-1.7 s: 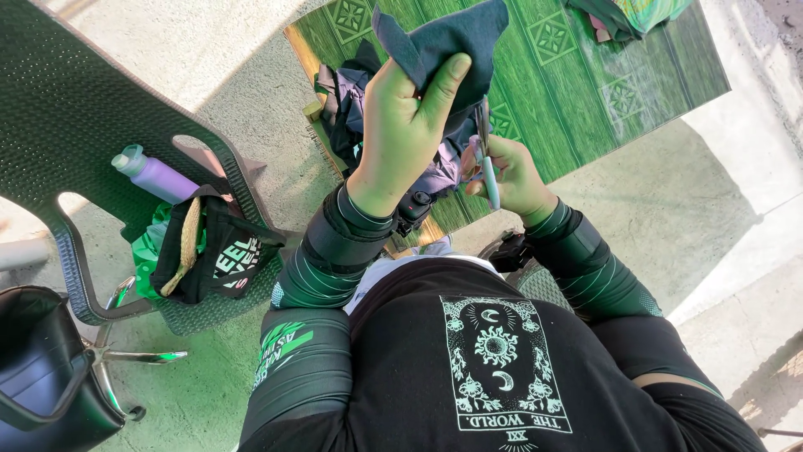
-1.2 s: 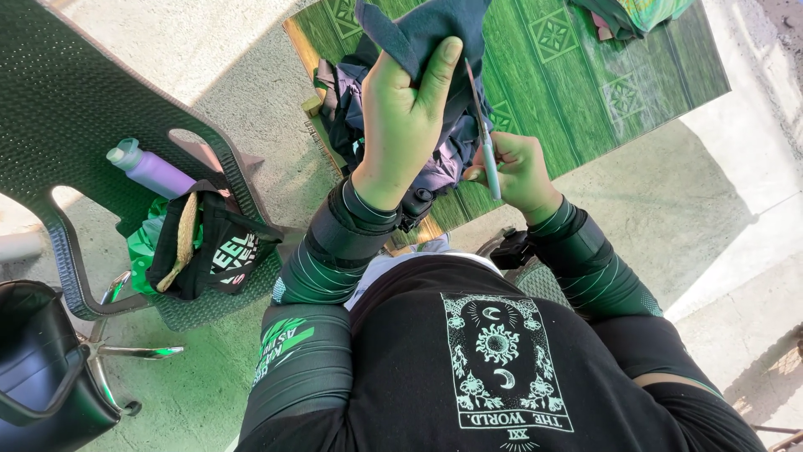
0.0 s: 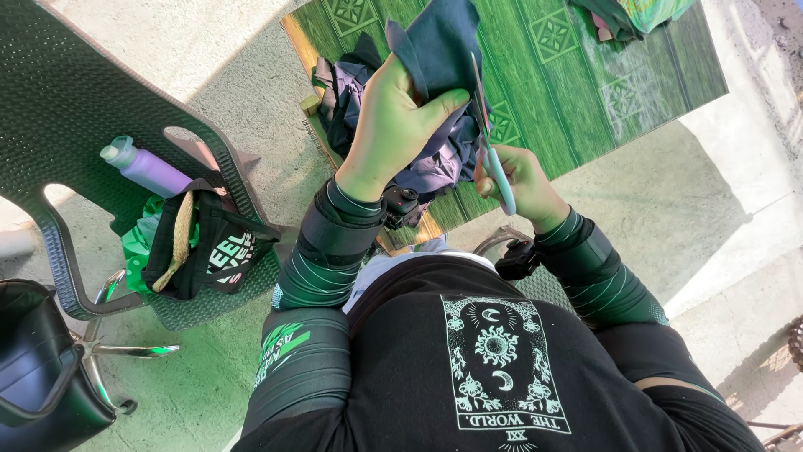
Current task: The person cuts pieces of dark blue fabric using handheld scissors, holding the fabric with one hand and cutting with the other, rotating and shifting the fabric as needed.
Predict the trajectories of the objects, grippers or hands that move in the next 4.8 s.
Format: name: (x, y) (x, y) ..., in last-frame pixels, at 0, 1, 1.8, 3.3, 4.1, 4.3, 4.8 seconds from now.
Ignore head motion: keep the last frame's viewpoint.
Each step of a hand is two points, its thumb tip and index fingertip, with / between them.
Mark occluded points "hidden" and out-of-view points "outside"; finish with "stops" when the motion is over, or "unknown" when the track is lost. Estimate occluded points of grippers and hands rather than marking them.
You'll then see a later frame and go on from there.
lavender-handled scissors: (484, 133) (487, 132) (484, 126) (489, 122) (496, 118) (501, 110) (538, 71)
small dark blue fabric piece: (439, 50) (447, 54) (454, 54) (463, 64) (471, 78) (478, 93) (443, 96)
left hand: (466, 97)/(451, 56) (469, 97)/(454, 64) (432, 54)/(432, 10) (452, 83)/(464, 87) (465, 92)/(482, 82) (471, 106)/(485, 107) (456, 115)/(438, 94)
right hand: (474, 188)/(481, 179) (477, 176)/(482, 180) (469, 172)/(478, 173) (481, 173)/(478, 168) (486, 171)/(487, 170) (491, 165)/(487, 157) (504, 115)/(514, 115)

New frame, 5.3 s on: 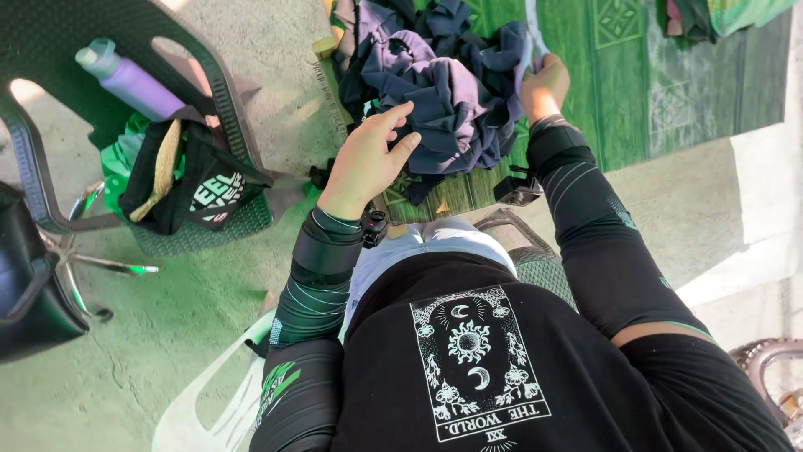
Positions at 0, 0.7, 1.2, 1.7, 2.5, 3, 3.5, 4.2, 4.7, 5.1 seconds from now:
lavender-handled scissors: (531, 23) (528, 36) (569, 17) outside outside outside (717, 93) (611, 57) (589, 36) (636, 16)
large dark blue fabric piece: (502, 63) (498, 67) (496, 77) (627, 85) (654, 82) (711, 90) (606, 61) (457, 34) (493, 41) (522, 80)
left hand: (418, 140)/(408, 104) (354, 206)/(353, 187) (453, 137)/(463, 113) (490, 108)/(492, 97) (419, 92)/(407, 43) (500, 106)/(510, 51) outside (318, 98)/(316, 81) (427, 69)/(426, 65) (529, 105)/(524, 19)
right hand: (518, 64)/(535, 62) (499, 95)/(522, 84) (537, 60)/(554, 54) (747, 60)/(770, 74) unknown

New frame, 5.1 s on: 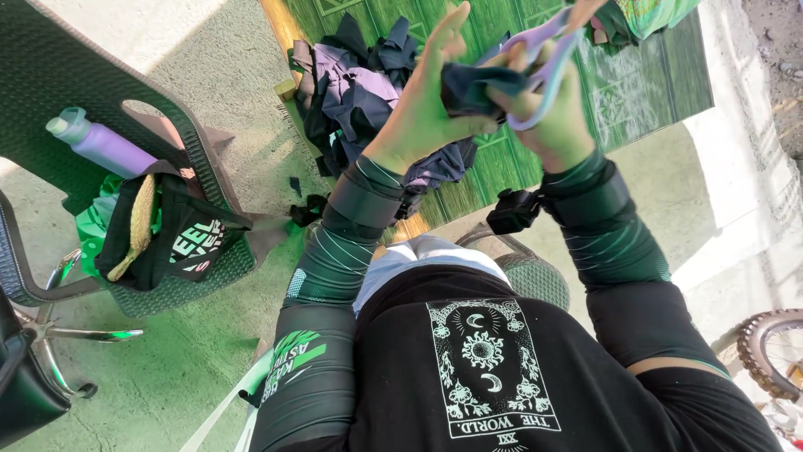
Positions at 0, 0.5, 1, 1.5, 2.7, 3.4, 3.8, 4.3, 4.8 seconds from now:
lavender-handled scissors: (567, 25) (516, 81) (488, 111) (470, 130) (428, 172) (429, 163) (428, 171) (421, 163) (414, 152)
large dark blue fabric piece: (479, 90) (520, 53) (365, 1) (418, 112) (421, 96) stops
left hand: (490, 112)/(472, 38) (396, 16)/(396, 7) (315, 37)/(316, 26) (370, 165)/(371, 160) (391, 143)/(383, 151) (399, 142)/(390, 147) (401, 139)/(397, 140) (402, 146)/(398, 146) (409, 157)/(403, 154)

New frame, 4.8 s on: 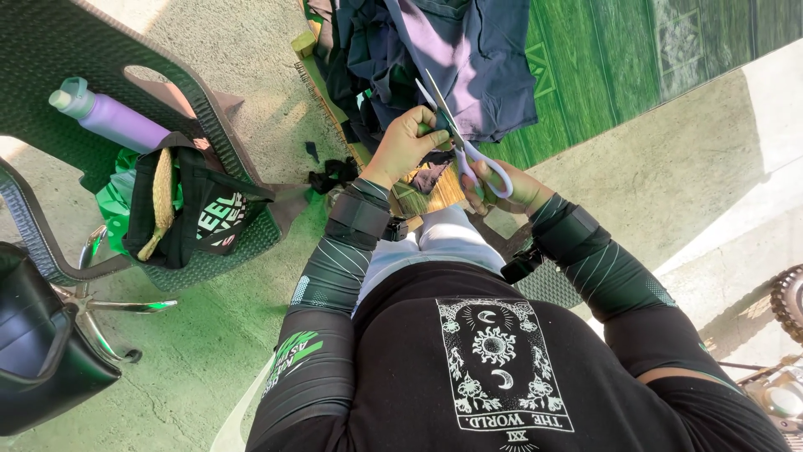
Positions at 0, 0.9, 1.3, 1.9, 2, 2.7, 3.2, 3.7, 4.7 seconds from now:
lavender-handled scissors: (454, 133) (487, 122) (491, 180) (499, 172) (497, 170) (491, 168) (489, 163) (488, 170) (488, 149)
large dark blue fabric piece: (464, 65) (467, 65) (460, 61) (465, 56) (464, 54) (462, 62) (463, 60) (458, 58) (455, 49)
left hand: (446, 134)/(439, 131) (429, 134)/(417, 121) (440, 137)/(423, 141) (460, 143)/(460, 100) (460, 149)/(460, 98) (449, 135)/(417, 81) (469, 140)/(440, 72) (469, 142)/(431, 68) (439, 100)/(413, 72)
right hand: (485, 162)/(471, 183) (485, 161)/(487, 155) (494, 211)/(492, 218) (524, 205)/(504, 221) (524, 204)/(502, 220) (507, 200)/(496, 216) (508, 199)/(496, 214) (500, 206)/(498, 223) (495, 187)/(494, 207)

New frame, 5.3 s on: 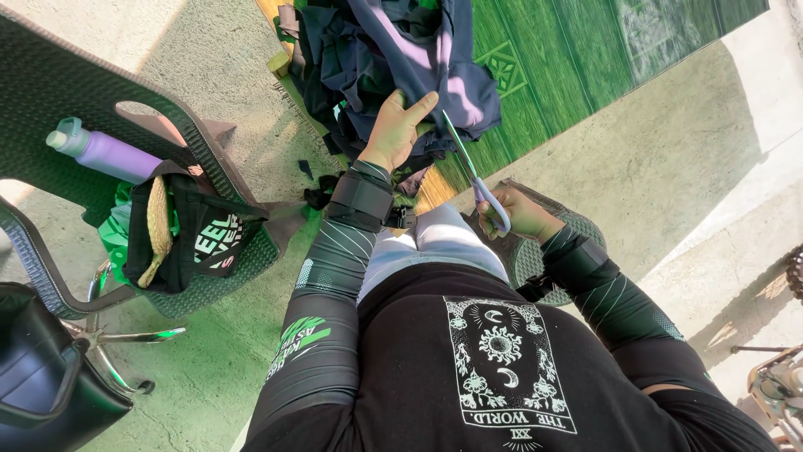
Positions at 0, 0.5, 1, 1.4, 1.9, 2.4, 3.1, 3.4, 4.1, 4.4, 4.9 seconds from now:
lavender-handled scissors: (469, 167) (466, 153) (463, 144) (463, 152) (461, 160) (461, 157) (464, 159) (461, 153) (453, 138) (457, 139) (457, 143)
large dark blue fabric piece: (427, 63) (424, 74) (427, 82) (424, 84) (423, 82) (408, 75) (414, 77) (412, 75) (411, 73) (412, 71) (382, 45)
left hand: (432, 98)/(431, 88) (441, 129)/(424, 80) (449, 139)/(433, 97) (449, 147)/(435, 115) (419, 120)/(418, 121) (428, 128)/(416, 91) (444, 137)/(409, 71) (444, 143)/(389, 70) (447, 143)/(382, 78) (394, 110)/(393, 97) (398, 75)/(403, 64)
right hand: (479, 203)/(482, 218) (484, 191)/(479, 206) (485, 179)/(468, 189) (482, 185)/(476, 206) (476, 194)/(476, 212) (476, 194)/(474, 211) (480, 199)/(481, 212) (480, 188)/(477, 205) (468, 174)/(468, 193) (471, 180)/(473, 195) (473, 187)/(475, 203)

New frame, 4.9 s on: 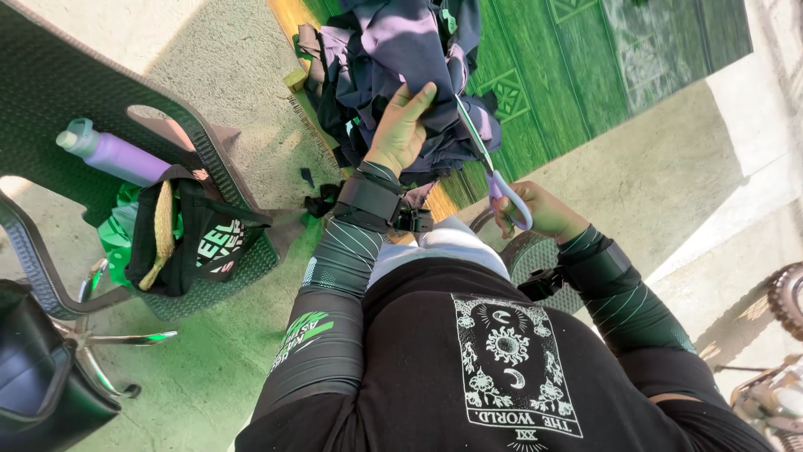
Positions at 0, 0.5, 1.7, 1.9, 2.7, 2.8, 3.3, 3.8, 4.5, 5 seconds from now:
lavender-handled scissors: (483, 154) (470, 161) (477, 164) (475, 157) (499, 146) (499, 144) (494, 140) (483, 135) (492, 154) (495, 149)
large dark blue fabric piece: (414, 56) (403, 44) (400, 67) (418, 74) (455, 88) (450, 71) (442, 80) (439, 85) (424, 64) (436, 77)
left hand: (428, 86)/(433, 76) (391, 68)/(419, 66) (390, 55)/(423, 27) (348, 42)/(414, 11) (469, 109)/(476, 76) (468, 109)/(452, 92) (465, 128)/(460, 81) (465, 137)/(457, 77) (460, 130)/(446, 55) (474, 146)/(465, 84)
right hand: (499, 198)/(498, 214) (478, 211)/(482, 221) (487, 220)/(492, 222) (488, 213)/(491, 213) (515, 211)/(498, 202) (515, 210)/(496, 201) (513, 210)/(488, 200) (485, 194)/(485, 194) (497, 209)/(495, 205) (507, 216)/(489, 200)

